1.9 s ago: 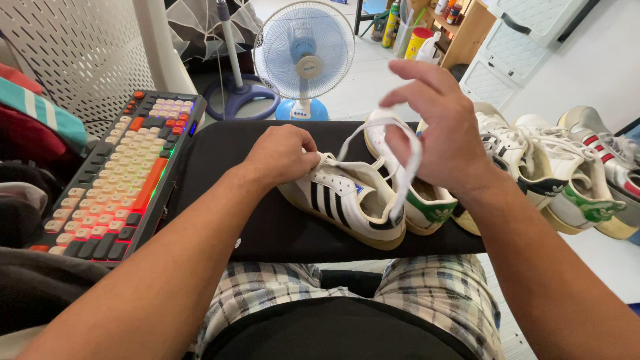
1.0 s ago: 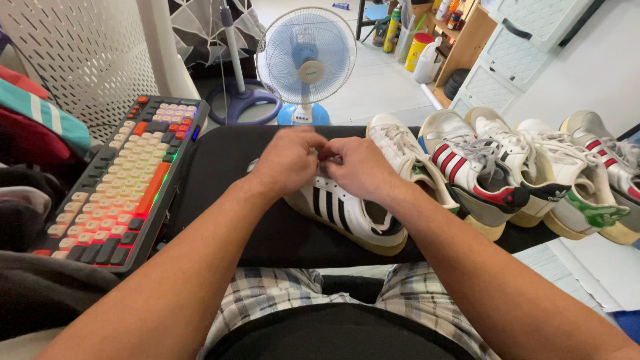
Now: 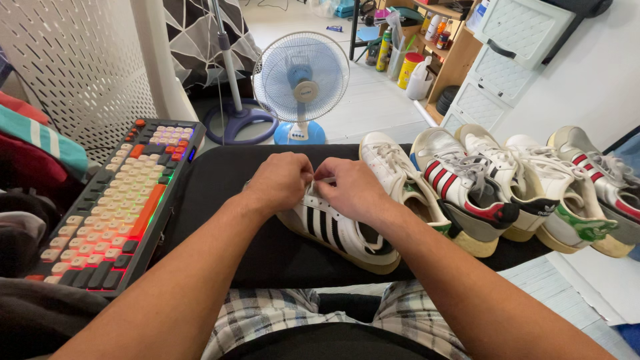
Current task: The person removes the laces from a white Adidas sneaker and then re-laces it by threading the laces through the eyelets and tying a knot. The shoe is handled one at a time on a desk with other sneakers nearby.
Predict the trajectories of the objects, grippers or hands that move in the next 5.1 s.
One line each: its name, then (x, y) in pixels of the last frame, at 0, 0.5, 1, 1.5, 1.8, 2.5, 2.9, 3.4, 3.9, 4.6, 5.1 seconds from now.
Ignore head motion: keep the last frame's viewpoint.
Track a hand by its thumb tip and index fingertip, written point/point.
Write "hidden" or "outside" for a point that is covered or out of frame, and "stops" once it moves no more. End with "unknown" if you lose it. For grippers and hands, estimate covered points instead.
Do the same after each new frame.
white shoelace: (311, 186) (309, 183) (299, 165) (314, 187) (304, 168) (307, 172) (297, 165) (295, 173) (309, 170) (312, 165) (325, 173)
left hand: (307, 175)/(307, 175) (303, 160)/(309, 144) (278, 144)/(275, 146) (306, 171)/(306, 172) (287, 152)/(285, 145) (293, 150)/(294, 152) (276, 162)/(270, 150) (302, 195)/(296, 197) (305, 168)/(304, 173) (343, 207)/(304, 161) (343, 216)/(300, 151)
right hand: (321, 184)/(321, 177) (323, 175)/(319, 182) (326, 186)/(318, 177) (325, 186)/(318, 177) (325, 186)/(319, 178) (326, 186)/(322, 178) (329, 181)/(324, 174) (329, 184)/(332, 178) (330, 190)/(330, 186) (315, 169)/(317, 181) (332, 154)/(329, 169)

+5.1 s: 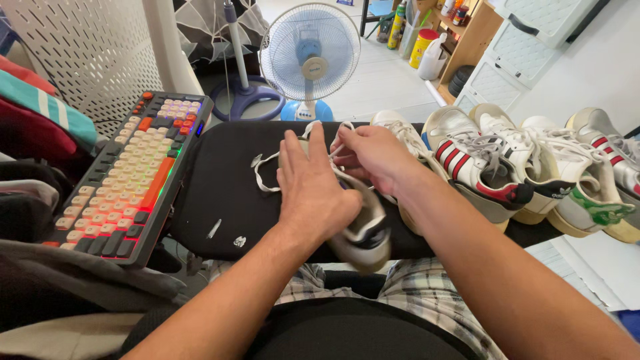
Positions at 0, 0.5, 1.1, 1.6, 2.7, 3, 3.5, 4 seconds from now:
white sneaker with black stripes: (347, 205) (316, 197) (316, 198) (318, 200) (317, 205) stops
white shoelace: (336, 150) (340, 161) (310, 148) (352, 157) (362, 159) (335, 168) (307, 149) (310, 154)
left hand: (354, 193)/(312, 125) (304, 178)/(302, 182) (306, 179)/(305, 182) (302, 177)/(302, 180) (303, 181)/(305, 184) stops
right hand: (344, 130)/(340, 146) (362, 149)/(385, 139) (322, 168)/(335, 166) (388, 146)/(379, 151) (401, 138)/(398, 139) (328, 157)/(329, 146) (322, 173)/(335, 167) (316, 168)/(330, 171)

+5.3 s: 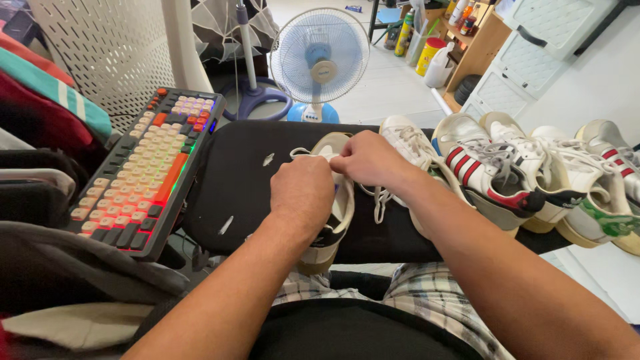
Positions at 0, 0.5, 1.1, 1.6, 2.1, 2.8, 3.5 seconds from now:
white shoelace: (350, 178) (358, 170) (329, 157) (348, 175) (362, 190) (362, 190) (344, 167)
right hand: (331, 165)/(345, 168) (370, 164)/(381, 165) (323, 174)/(317, 151) (326, 158)/(327, 156) (329, 165)/(340, 165) (327, 169)/(333, 160) (347, 155)/(342, 163)

